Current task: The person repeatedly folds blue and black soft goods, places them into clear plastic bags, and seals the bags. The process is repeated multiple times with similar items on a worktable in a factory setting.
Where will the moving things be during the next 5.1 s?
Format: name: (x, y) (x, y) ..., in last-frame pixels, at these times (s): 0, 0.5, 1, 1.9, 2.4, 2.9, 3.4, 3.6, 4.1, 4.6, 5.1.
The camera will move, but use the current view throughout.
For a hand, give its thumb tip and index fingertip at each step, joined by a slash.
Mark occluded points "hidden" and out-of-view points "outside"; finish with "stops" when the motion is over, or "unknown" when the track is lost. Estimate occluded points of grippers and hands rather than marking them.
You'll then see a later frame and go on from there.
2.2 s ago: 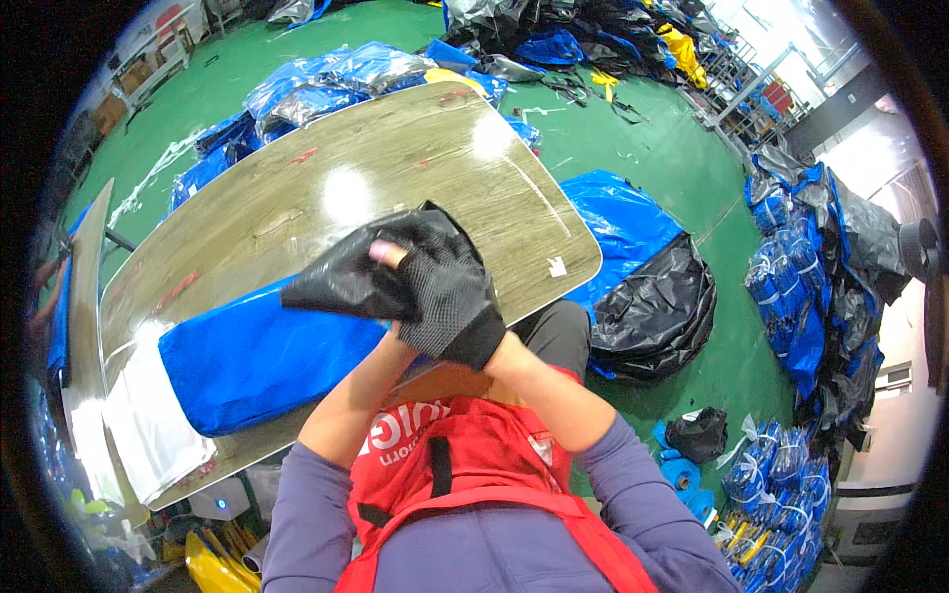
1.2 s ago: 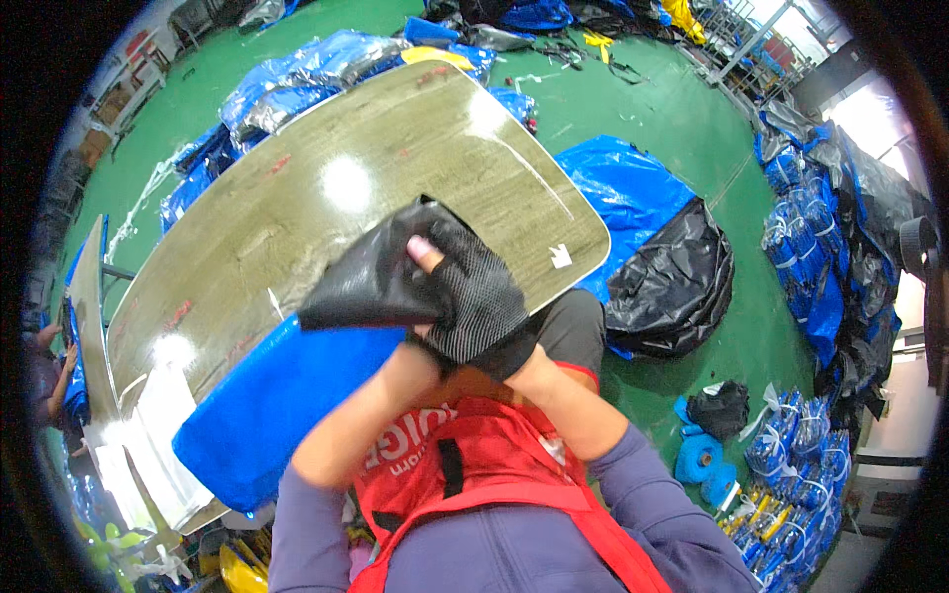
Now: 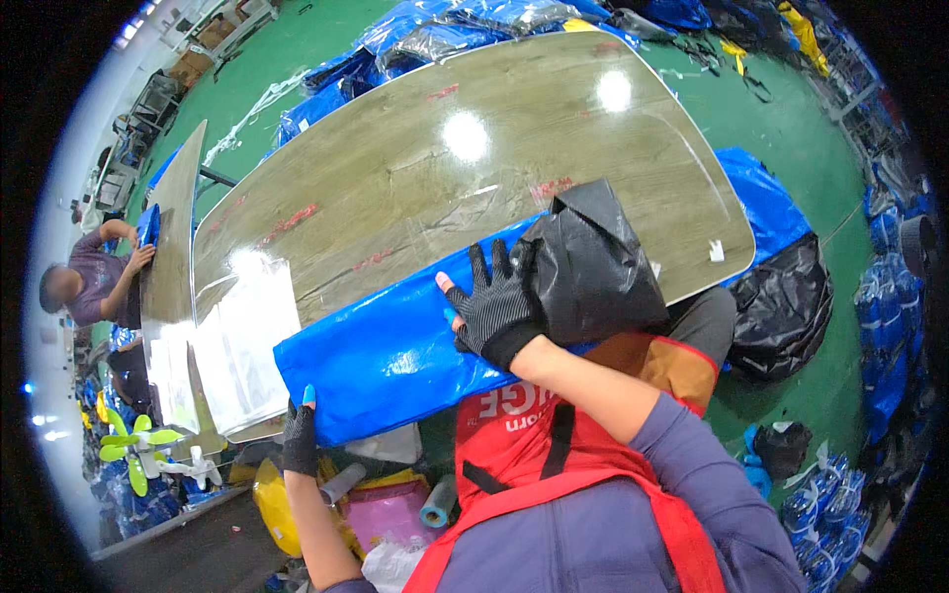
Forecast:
blue and black tarp bag: (467, 319) (498, 279) (581, 289) (594, 293) (570, 294) (628, 294) (632, 364) (611, 400) (617, 367) (650, 334) (651, 341)
clear plastic bag: (397, 282) (397, 282) (397, 282) (397, 282) (397, 282) (397, 282) (397, 282) (397, 282) (420, 307) (457, 268) (458, 267)
left hand: (306, 388)/(305, 382) (414, 348)/(414, 256) (612, 322)/(623, 248) (613, 294)/(631, 235) (581, 211)/(586, 194) (627, 352)/(620, 270) (642, 329)/(669, 290) (606, 358)/(607, 307) (531, 302)/(512, 264) (532, 310)/(520, 294) (525, 299)/(520, 292)
right hand: (451, 322)/(442, 275) (465, 334)/(462, 325) (494, 353)/(478, 335) (596, 307)/(643, 244) (630, 324)/(632, 288) (656, 326)/(647, 335) (671, 392)/(662, 343) (667, 418)/(664, 372) (681, 396)/(668, 354) (712, 350)/(705, 313) (714, 360)/(704, 330)

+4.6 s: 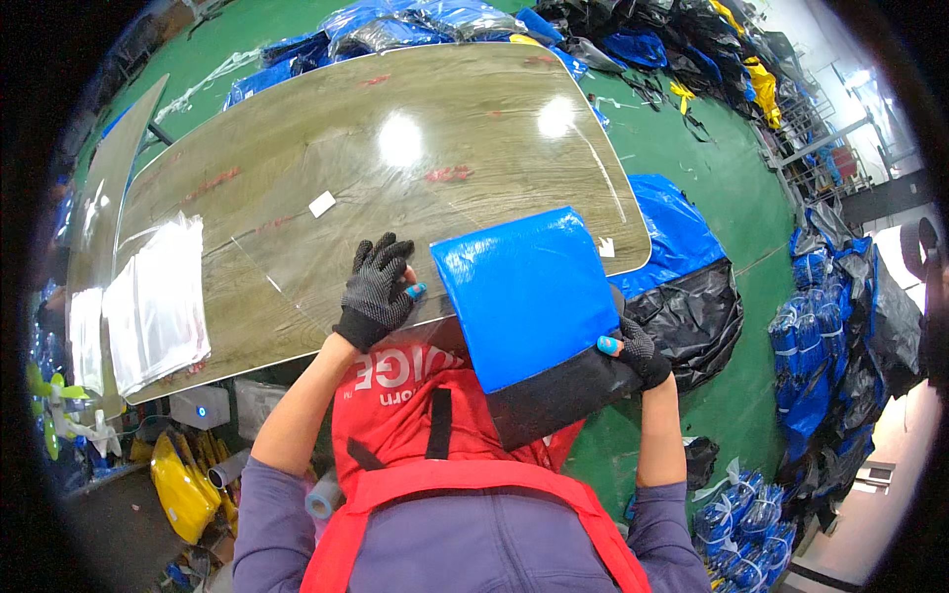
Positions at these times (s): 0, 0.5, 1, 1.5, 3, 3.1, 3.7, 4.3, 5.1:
blue and black tarp bag: (534, 323) (532, 328) (422, 369) (435, 368) (451, 385) (449, 382) (457, 391) (453, 384) (424, 379)
clear plastic bag: (348, 237) (346, 237) (370, 222) (423, 202) (458, 313) (452, 314) (462, 324) (462, 332) (433, 360)
left hand: (416, 288)/(406, 272) (409, 276)/(405, 269) (406, 280)/(407, 272) (411, 325)/(408, 282) (389, 384)/(391, 357) (388, 398)/(390, 370) (388, 393)/(389, 357) (379, 392)/(376, 351) (357, 356)/(358, 333)
right hand: (597, 341)/(593, 308) (597, 349)/(590, 323) (470, 391)/(466, 362) (480, 278)/(488, 279) (512, 372)/(502, 337) (502, 385)/(495, 344) (505, 397)/(493, 370) (500, 385)/(485, 360) (493, 382)/(486, 362)

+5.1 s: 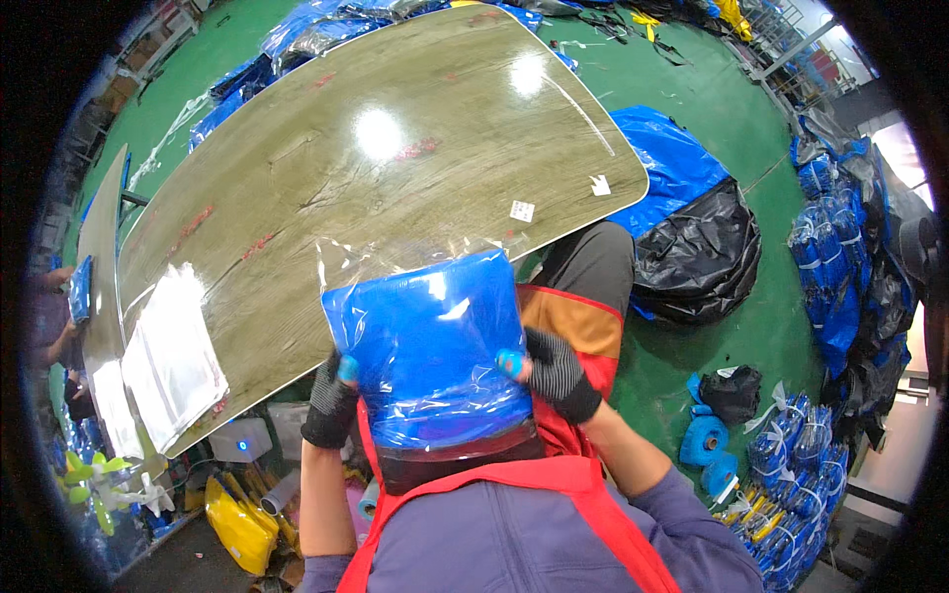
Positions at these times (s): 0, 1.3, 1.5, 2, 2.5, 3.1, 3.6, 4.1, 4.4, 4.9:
blue and black tarp bag: (437, 363) (437, 325) (437, 329) (437, 346) (436, 352) (431, 348) (364, 332) (438, 325) (415, 339) (443, 344)
clear plastic bag: (430, 344) (436, 330) (437, 335) (437, 346) (434, 345) (429, 336) (360, 298) (442, 303) (417, 314) (440, 320)
left hand: (364, 356)/(365, 332) (349, 263)/(344, 245) (351, 284)/(349, 273) (344, 282)/(349, 280) (320, 264)/(325, 279) (330, 282)/(341, 281) (270, 135)/(299, 112) (338, 296)/(314, 233) (374, 328)/(360, 290) (376, 306)/(364, 268)
right hand: (507, 352)/(499, 332) (502, 252)/(498, 220) (497, 270)/(490, 243) (490, 270)/(485, 254) (496, 251)/(487, 243) (495, 234)/(493, 239) (402, 140)/(396, 141) (379, 197)/(365, 200) (518, 232)/(476, 221) (392, 224)/(394, 173)

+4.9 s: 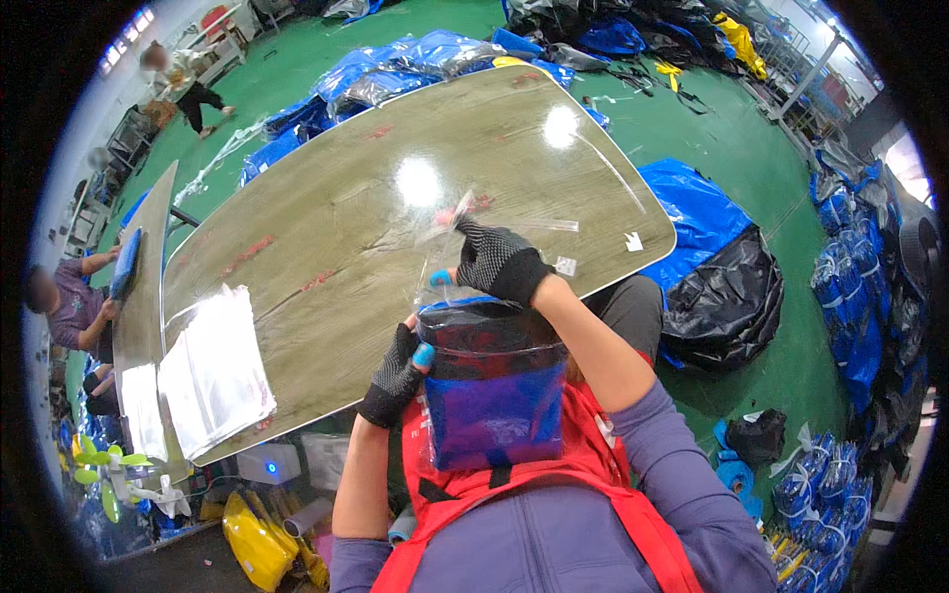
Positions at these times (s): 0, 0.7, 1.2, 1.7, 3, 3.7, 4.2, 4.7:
blue and black tarp bag: (492, 382) (488, 376) (479, 377) (480, 378) (484, 381) (372, 66) hidden hidden
clear plastic bag: (491, 360) (486, 354) (477, 361) (476, 353) (482, 376) (366, 68) hidden hidden
blue and black tarp bag with straps: (715, 261) (715, 261) (715, 261) (715, 261) (715, 261) (715, 261) (737, 187) (546, 253)
left hand: (434, 344)/(421, 310) (406, 256)/(422, 268) (385, 272)/(395, 269) (398, 253)/(411, 253) (378, 327)/(379, 302) (279, 186)/(293, 173) (390, 213)/(405, 217) (241, 177)/(289, 168)
right hand: (453, 271)/(455, 226) (539, 275)/(538, 284) (547, 234)/(549, 229) (409, 252)/(411, 245) (520, 337)/(505, 297) (598, 303)/(604, 289) (665, 215)/(659, 192) (501, 486)/(471, 472)

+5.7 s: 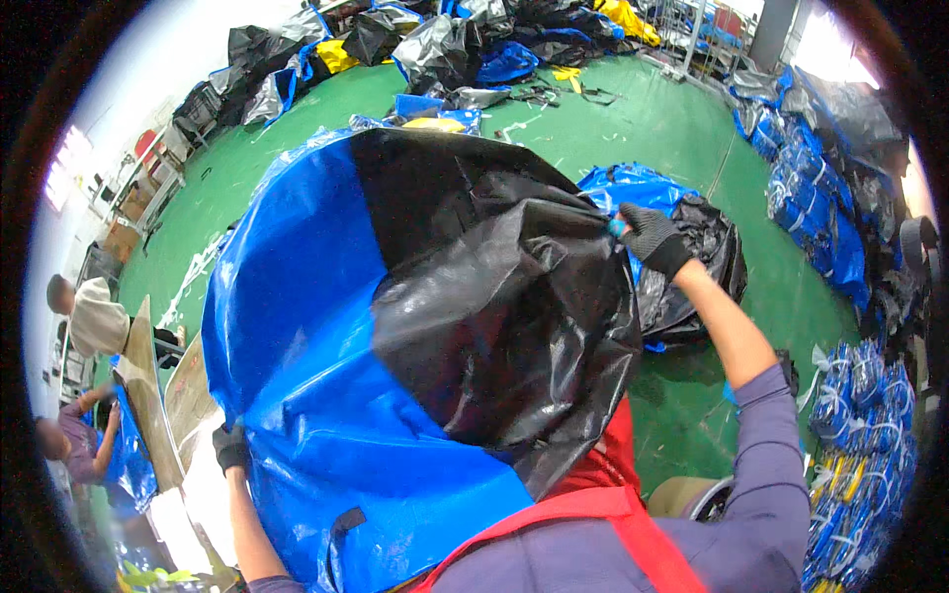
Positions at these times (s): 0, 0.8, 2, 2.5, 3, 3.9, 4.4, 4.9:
blue and black tarp bag with straps: (415, 334) (415, 324) (427, 348) (436, 357) (418, 353) (432, 321) (425, 322) (428, 334)
left hand: (248, 412)/(242, 420) (478, 328)/(453, 281) (513, 333)/(507, 299) (347, 574)/(336, 576) (444, 513)/(419, 474) (460, 349)/(443, 308) (575, 336)/(573, 292) (219, 371)/(239, 370)
right hand: (602, 236)/(604, 230) (511, 156)/(523, 156) (559, 268)/(564, 242) (506, 281)/(499, 227) (495, 266)/(490, 211) (580, 247)/(575, 235) (578, 216)/(575, 185) (515, 271)/(507, 229)

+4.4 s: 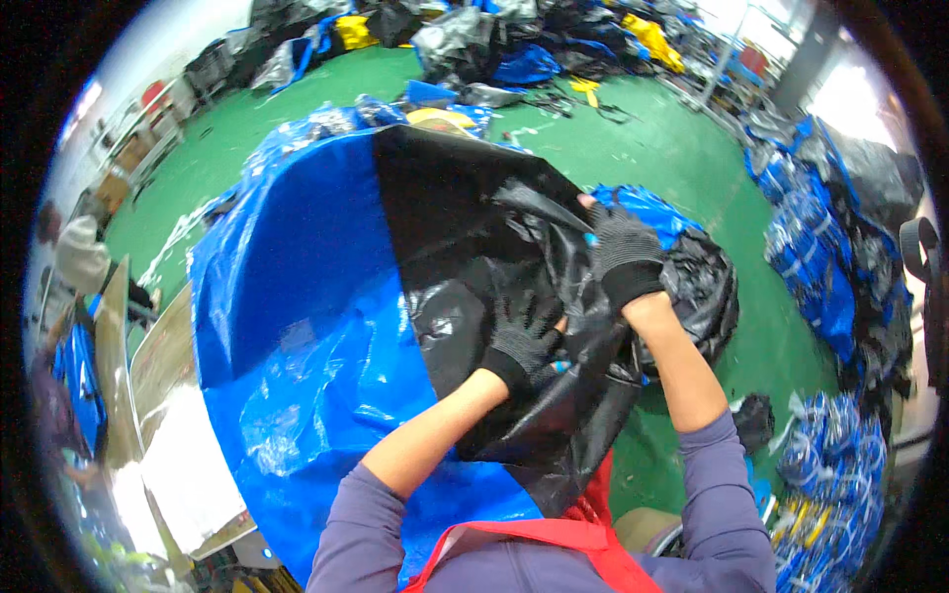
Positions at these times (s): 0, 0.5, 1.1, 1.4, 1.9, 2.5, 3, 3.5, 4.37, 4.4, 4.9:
blue and black tarp bag with straps: (408, 334) (410, 342) (377, 316) (377, 327) (399, 357) (431, 370) (461, 369) (412, 358) (390, 361) (386, 361) (404, 351)
left hand: (565, 365)/(569, 319) (186, 349)/(208, 351) (184, 345)/(170, 345) (323, 317)/(307, 287) (278, 338)/(257, 301) (397, 343)/(389, 295) (536, 383)/(558, 350) (297, 466)/(315, 447) (249, 494)/(214, 486) (239, 486)/(198, 486) (358, 364)/(346, 323)
right hand: (589, 242)/(591, 207) (510, 288)/(507, 241) (438, 211)/(441, 188) (371, 167)/(365, 154) (442, 283)/(420, 244) (558, 336)/(553, 307) (630, 401)/(619, 391) (516, 290)/(531, 284) (516, 309)/(532, 295) (511, 311)/(527, 296) (513, 310)/(507, 266)

